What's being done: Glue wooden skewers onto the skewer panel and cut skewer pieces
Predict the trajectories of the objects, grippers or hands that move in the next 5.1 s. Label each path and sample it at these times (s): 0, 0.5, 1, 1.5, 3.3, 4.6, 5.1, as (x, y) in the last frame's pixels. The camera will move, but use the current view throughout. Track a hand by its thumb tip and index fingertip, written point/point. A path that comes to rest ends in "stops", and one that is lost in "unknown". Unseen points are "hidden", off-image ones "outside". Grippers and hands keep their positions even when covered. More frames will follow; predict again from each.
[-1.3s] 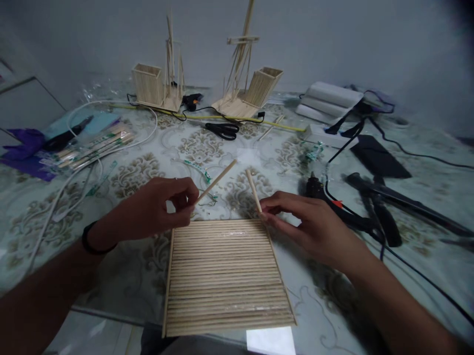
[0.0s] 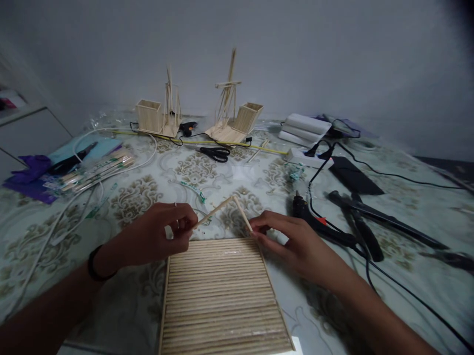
short wooden skewer piece: (244, 215) (238, 219) (245, 221) (243, 223) (250, 226) stops
black hot glue gun: (320, 224) (320, 224) (320, 224) (315, 221) (400, 173) (359, 240) (356, 240)
left hand: (187, 229)/(188, 235) (231, 222)/(227, 222) (239, 209)/(230, 211) (229, 208)/(229, 218) (239, 215)/(241, 235) stops
right hand: (254, 231)/(249, 235) (250, 233)/(246, 236) (279, 220)/(270, 219) (326, 227)/(309, 215) (314, 182)/(330, 204) (277, 237)/(314, 256) (278, 236)/(315, 255)

